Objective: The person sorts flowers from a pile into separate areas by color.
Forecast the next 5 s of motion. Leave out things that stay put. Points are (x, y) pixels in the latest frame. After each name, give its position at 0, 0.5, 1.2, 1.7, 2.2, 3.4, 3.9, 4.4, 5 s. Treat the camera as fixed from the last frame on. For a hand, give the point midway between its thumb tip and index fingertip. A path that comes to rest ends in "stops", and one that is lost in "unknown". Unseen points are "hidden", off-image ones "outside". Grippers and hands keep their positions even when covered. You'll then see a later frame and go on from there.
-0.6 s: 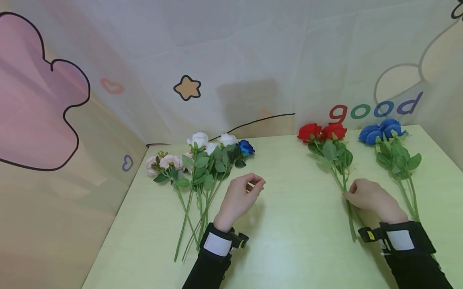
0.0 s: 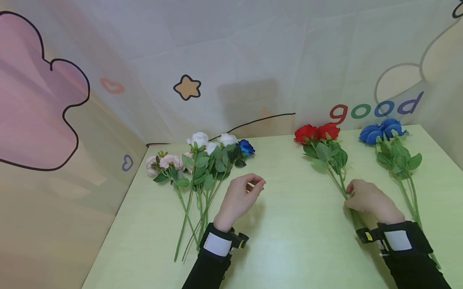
pale pink flower sprig: (175, 184) (175, 184) (175, 184) (175, 184) (175, 184) (175, 184) (176, 186) (175, 186) (158, 175)
left hand: (266, 180) (266, 180) (266, 182) (250, 191) (218, 193) (193, 211) (193, 211) (190, 203) (179, 197)
right hand: (343, 195) (344, 195) (342, 189) (312, 173) (286, 167) (245, 186) (245, 187) (247, 186) (249, 185)

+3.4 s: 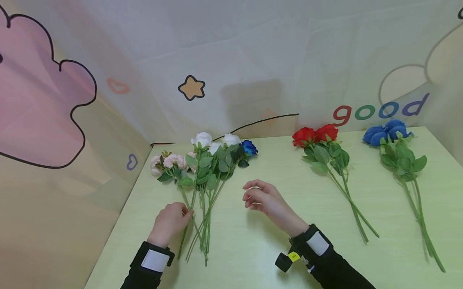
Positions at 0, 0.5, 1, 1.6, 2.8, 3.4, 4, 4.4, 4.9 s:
pale pink flower sprig: (179, 185) (180, 185) (179, 185) (162, 174) (220, 152) (263, 162) (276, 181) stops
left hand: (196, 210) (196, 210) (193, 202) (182, 196) (227, 184) (264, 193) (275, 208) (274, 208) (252, 195)
right hand: (247, 186) (248, 187) (250, 186) (251, 185) (292, 182) (322, 179) (323, 182) (320, 184) (300, 193)

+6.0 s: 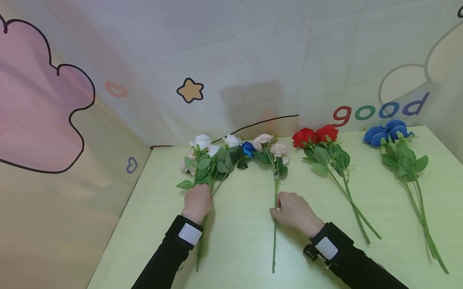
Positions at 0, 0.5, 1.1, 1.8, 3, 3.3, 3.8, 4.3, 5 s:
blue rose: (226, 174) (218, 176) (213, 176) (211, 176) (262, 158) (270, 162) (284, 170) (291, 177) (299, 177)
white rose: (195, 182) (186, 183) (181, 184) stops
white rose: (216, 178) (206, 179) (201, 180) stops
bunch of mixed flowers: (206, 177) (197, 178) (192, 179) stops
left hand: (213, 195) (203, 196) (199, 199) (207, 199) (264, 181) (271, 185) (287, 197) (293, 202) (278, 193)
right hand: (276, 206) (276, 203) (276, 204) (280, 193) (292, 180) (292, 177) (289, 175) (288, 179) (295, 177)

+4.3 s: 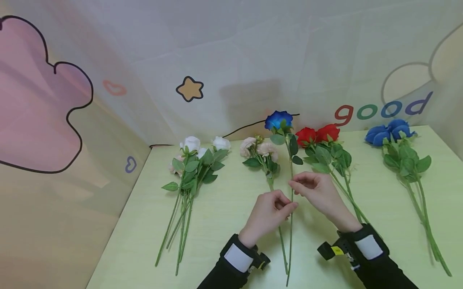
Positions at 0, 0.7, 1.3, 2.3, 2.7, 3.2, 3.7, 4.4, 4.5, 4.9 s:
blue rose: (292, 177) (299, 180) (338, 178) hidden hidden hidden hidden (415, 170) stops
left hand: (294, 203) (279, 194) (247, 186) (230, 188) (230, 190) (231, 191) (229, 191) (221, 189) (221, 189) (216, 190)
right hand: (289, 179) (296, 177) (334, 173) unknown

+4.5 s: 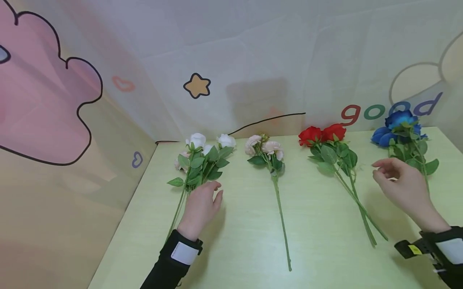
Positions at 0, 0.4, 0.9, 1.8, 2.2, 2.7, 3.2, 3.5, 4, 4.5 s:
white rose: (186, 181) (186, 181) (186, 181) (186, 181) (186, 181) (186, 181) (184, 176) (192, 172) (217, 174) (223, 186)
left hand: (225, 186) (221, 186) (207, 190) (185, 204) (186, 205) (189, 204) (189, 200) (197, 196) (220, 199) (226, 204)
right hand: (369, 167) (333, 167) (297, 171) (263, 184) (260, 188) (261, 189) (264, 188) (269, 188) (274, 186) (274, 186)

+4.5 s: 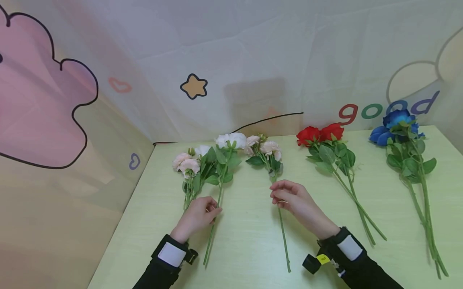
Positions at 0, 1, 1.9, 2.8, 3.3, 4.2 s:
white rose: (221, 187) (209, 180) (222, 186) stops
white rose: (203, 177) (203, 177) (203, 177) (182, 181) (180, 182) (177, 182)
bunch of mixed flowers: (193, 181) (193, 181) (193, 181) (176, 184) (175, 185) (172, 184)
left hand: (224, 206) (215, 202) (190, 204) (181, 205) (180, 207) (178, 208)
right hand: (272, 187) (272, 187) (230, 211) (218, 221) (221, 217) (231, 218)

